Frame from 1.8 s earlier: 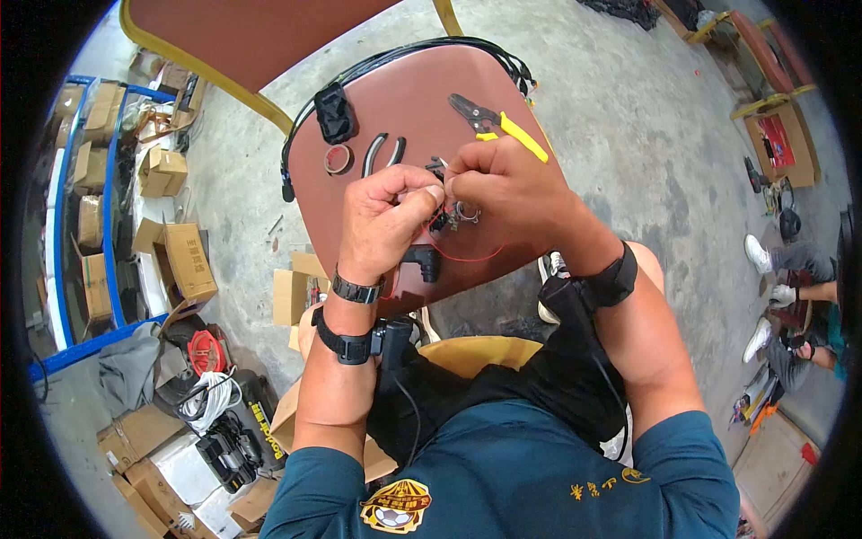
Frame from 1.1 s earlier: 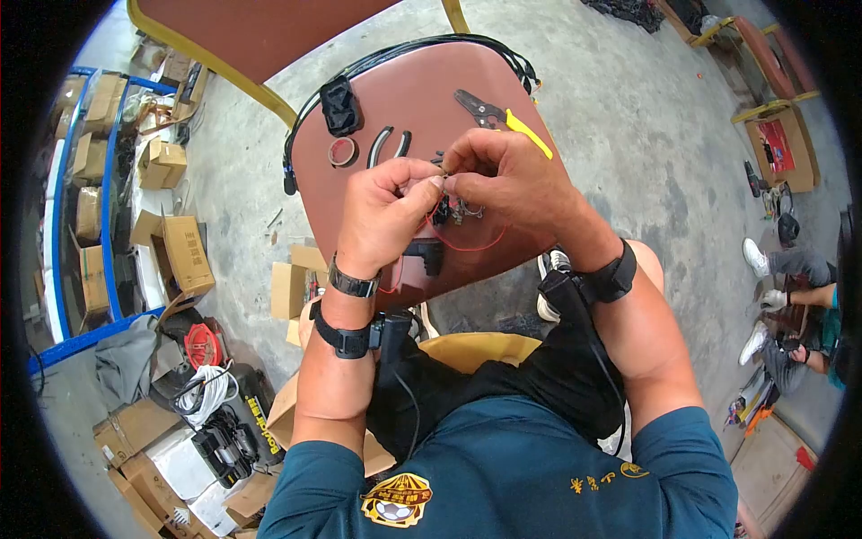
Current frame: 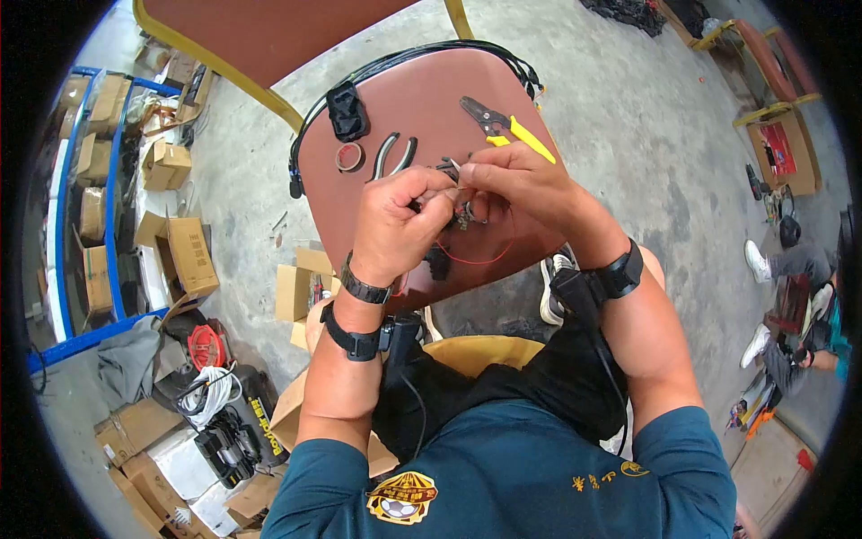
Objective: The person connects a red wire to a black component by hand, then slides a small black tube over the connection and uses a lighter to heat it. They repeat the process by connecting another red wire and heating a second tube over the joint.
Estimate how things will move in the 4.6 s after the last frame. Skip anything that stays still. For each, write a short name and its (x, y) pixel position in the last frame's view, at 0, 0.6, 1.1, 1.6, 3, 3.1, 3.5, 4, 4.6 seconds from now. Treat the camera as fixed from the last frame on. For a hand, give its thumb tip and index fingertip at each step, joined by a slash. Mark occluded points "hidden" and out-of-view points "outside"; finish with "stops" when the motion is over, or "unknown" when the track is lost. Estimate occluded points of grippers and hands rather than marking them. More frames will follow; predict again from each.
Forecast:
thin red wire with connector: (467, 261) (464, 255) (460, 251) (462, 248) (457, 246) (451, 243) (434, 217) (422, 231) (425, 227)
left hand: (448, 195)/(450, 194) (446, 196)/(451, 197) (447, 198)/(448, 195) (446, 192)/(447, 191) (434, 190)/(435, 187) (427, 189)/(425, 182) (397, 200)/(394, 190) (374, 195)/(373, 192) (378, 191)/(376, 188)
right hand: (465, 173)/(465, 197) (464, 192)/(464, 198) (464, 185)/(466, 193) (463, 170)/(463, 189) (467, 174)/(468, 184) (470, 175)/(471, 182) (481, 161)/(480, 167) (498, 147)/(493, 151) (499, 141)/(497, 145)

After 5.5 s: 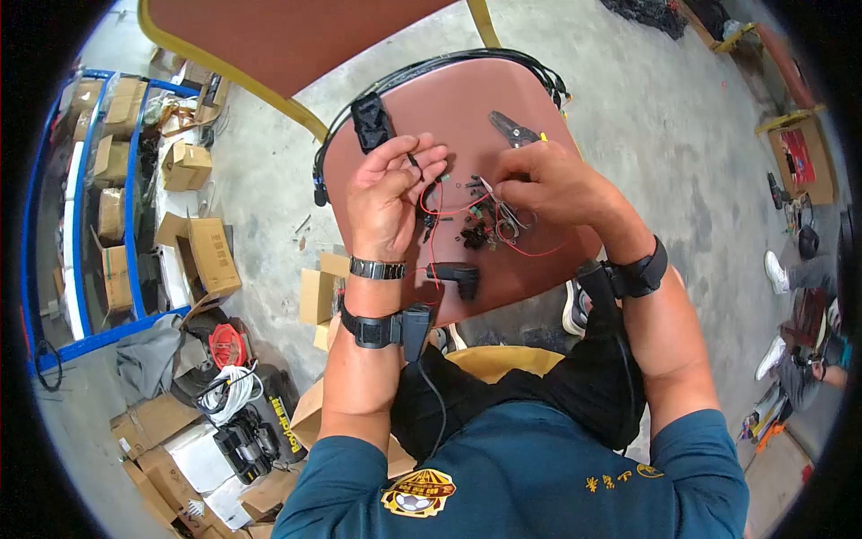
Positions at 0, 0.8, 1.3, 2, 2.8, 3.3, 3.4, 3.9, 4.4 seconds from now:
thin red wire with connector: (455, 210) (519, 239) stops
small black heat-shrink tube: (414, 162) (467, 187) (485, 184) (487, 175) (491, 185) (489, 186) (489, 186) (490, 193) (488, 198)
left hand: (412, 172)/(418, 138) (451, 179)/(448, 158) (474, 190)/(472, 170) (478, 195)/(468, 169) (482, 202)/(476, 171) (478, 205)/(478, 170) stops
right hand: (507, 190)/(501, 189) (484, 203)/(480, 178) (505, 190)/(497, 179) (496, 189)/(490, 184) (500, 193)/(495, 188) (497, 195)/(492, 194) (499, 193)/(493, 190) (500, 182)/(493, 183) (496, 185)/(491, 192)

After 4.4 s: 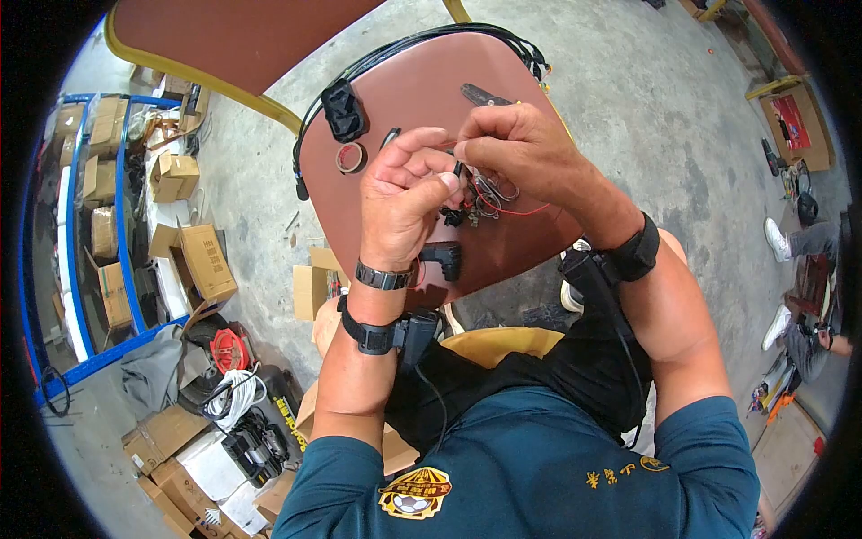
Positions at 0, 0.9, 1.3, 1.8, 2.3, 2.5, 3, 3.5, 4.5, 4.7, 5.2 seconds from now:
thin red wire with connector: (501, 210) (499, 209) (498, 209) (469, 139) (483, 136) (483, 140) (470, 151) stops
small black heat-shrink tube: (458, 168) (454, 160) (446, 158) (483, 105) (500, 129) (501, 131) hidden hidden hidden hidden (500, 171)
left hand: (452, 180)/(443, 134) (446, 172)/(442, 131) (440, 169)/(428, 127) (430, 151)/(425, 131) (462, 153)/(466, 141) (461, 155)/(462, 144) (455, 163)/(455, 157) (456, 162)/(456, 154) (453, 164)/(452, 161) (451, 164)/(454, 161) (451, 166)/(452, 152)
right hand: (465, 153)/(461, 162) (468, 145)/(462, 150) (460, 150)/(458, 155) (502, 96)/(495, 100) (505, 108)/(494, 101) (505, 109)/(493, 108) (490, 143)/(483, 142) unknown

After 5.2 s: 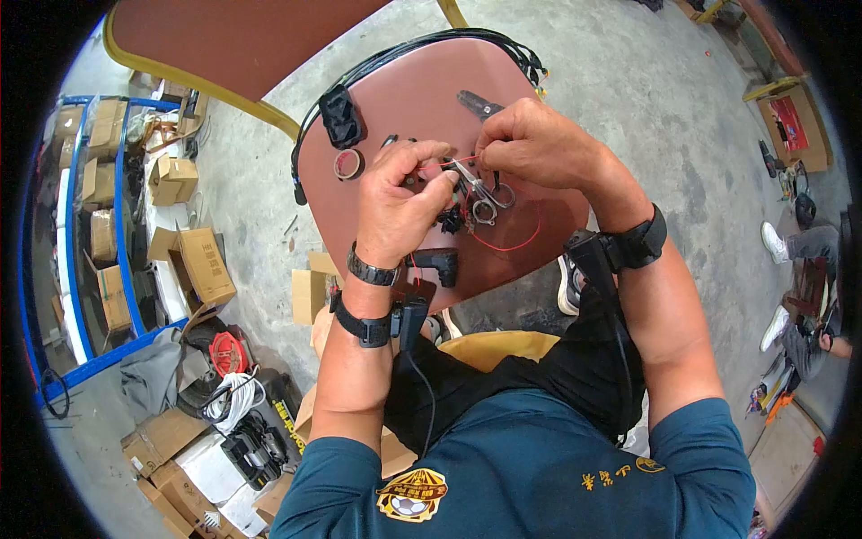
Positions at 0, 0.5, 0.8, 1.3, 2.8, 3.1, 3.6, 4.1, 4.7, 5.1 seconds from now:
thin red wire with connector: (467, 159) (466, 163) (464, 163) (460, 163) (449, 165) (441, 162) (442, 154) (443, 151) (421, 180) (408, 189)
left hand: (448, 175)/(448, 160) (449, 176)/(452, 168) (448, 175)/(453, 168) (440, 170)/(442, 168) (440, 175)/(440, 172) (432, 167)/(432, 163) (437, 171)/(436, 160) (421, 162)/(422, 160) (368, 207)/(363, 195) (315, 214)/(321, 204)
right hand: (491, 153)/(487, 164) (487, 156)/(484, 165) (486, 158)/(481, 161) (482, 153)/(472, 157) (458, 161)/(460, 166) (447, 159)/(452, 171) (452, 154)/(450, 161) (464, 156)/(457, 156) (481, 174)/(477, 173) (519, 178)/(503, 160)

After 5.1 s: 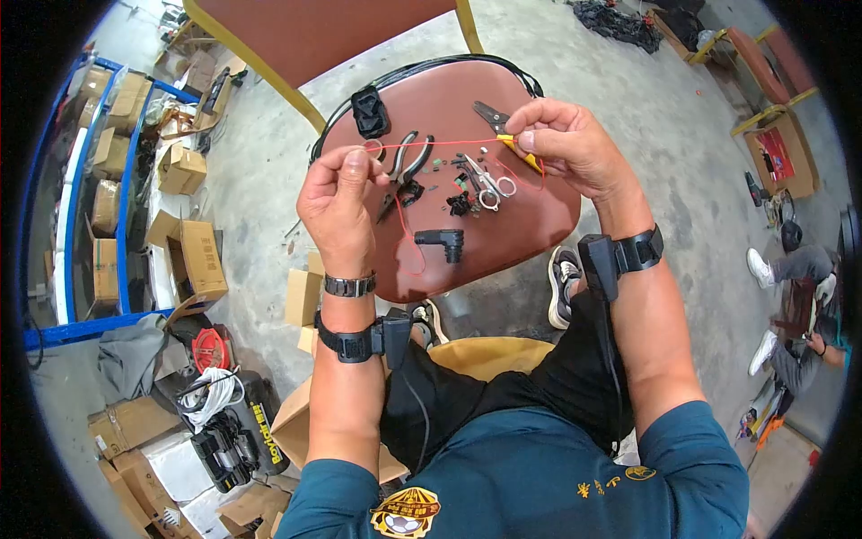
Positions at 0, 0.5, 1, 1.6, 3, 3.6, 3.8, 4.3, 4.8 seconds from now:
thin red wire with connector: (439, 141) (449, 127) (455, 95) (461, 75) (459, 102) stops
small black heat-shrink tube: hidden hidden hidden (507, 112) (461, 134) stops
left hand: (358, 153)/(363, 149) (365, 136)/(372, 132) (394, 135)/(400, 117) (437, 134)/(437, 119) (461, 142)/(464, 147) (454, 145)/(457, 140) (454, 142)/(453, 137) (452, 144)/(453, 141) (445, 142)/(451, 140)
right hand: (525, 141)/(513, 129) (536, 132)/(523, 124) (537, 92)/(526, 82) (526, 66)/(493, 72) (469, 123)/(461, 126) (473, 121)/(466, 127) (471, 122)/(466, 128) (465, 132)/(462, 132) (463, 133)/(457, 133)

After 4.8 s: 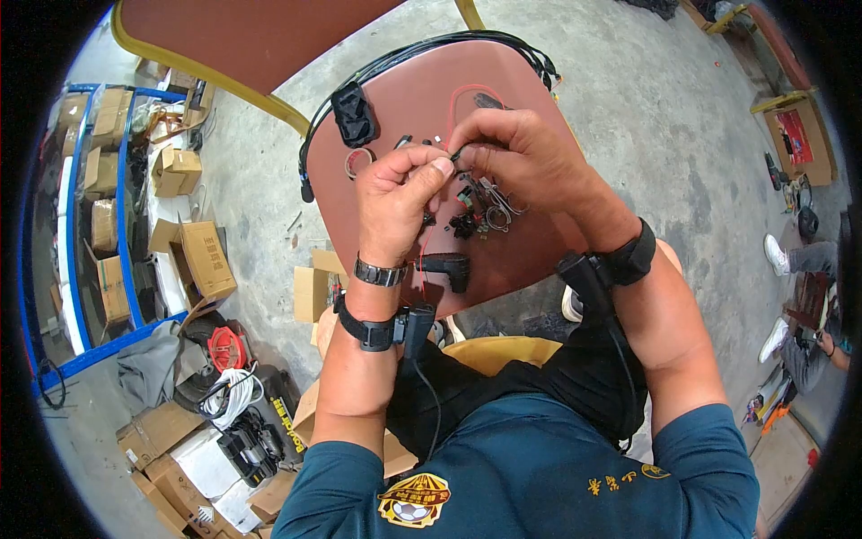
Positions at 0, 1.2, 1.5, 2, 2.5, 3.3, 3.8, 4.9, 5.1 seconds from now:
thin red wire with connector: (450, 119) (445, 111) (428, 103) (413, 108) (448, 152) (445, 120) (438, 132) (449, 150) (455, 152)
small black heat-shrink tube: (455, 158) (440, 138) (416, 127) (407, 134) (447, 184) (446, 169) (437, 167) (439, 171) (442, 174)
left hand: (442, 166)/(450, 162) (418, 151)/(434, 160) (391, 137)/(414, 154) (389, 155)/(406, 159) (419, 191)/(436, 196) (438, 177)/(442, 168) (432, 175)/(436, 167) (439, 175)/(444, 171) (443, 176)/(447, 174)
right hand: (464, 157)/(456, 156) (469, 128)/(455, 120) unknown

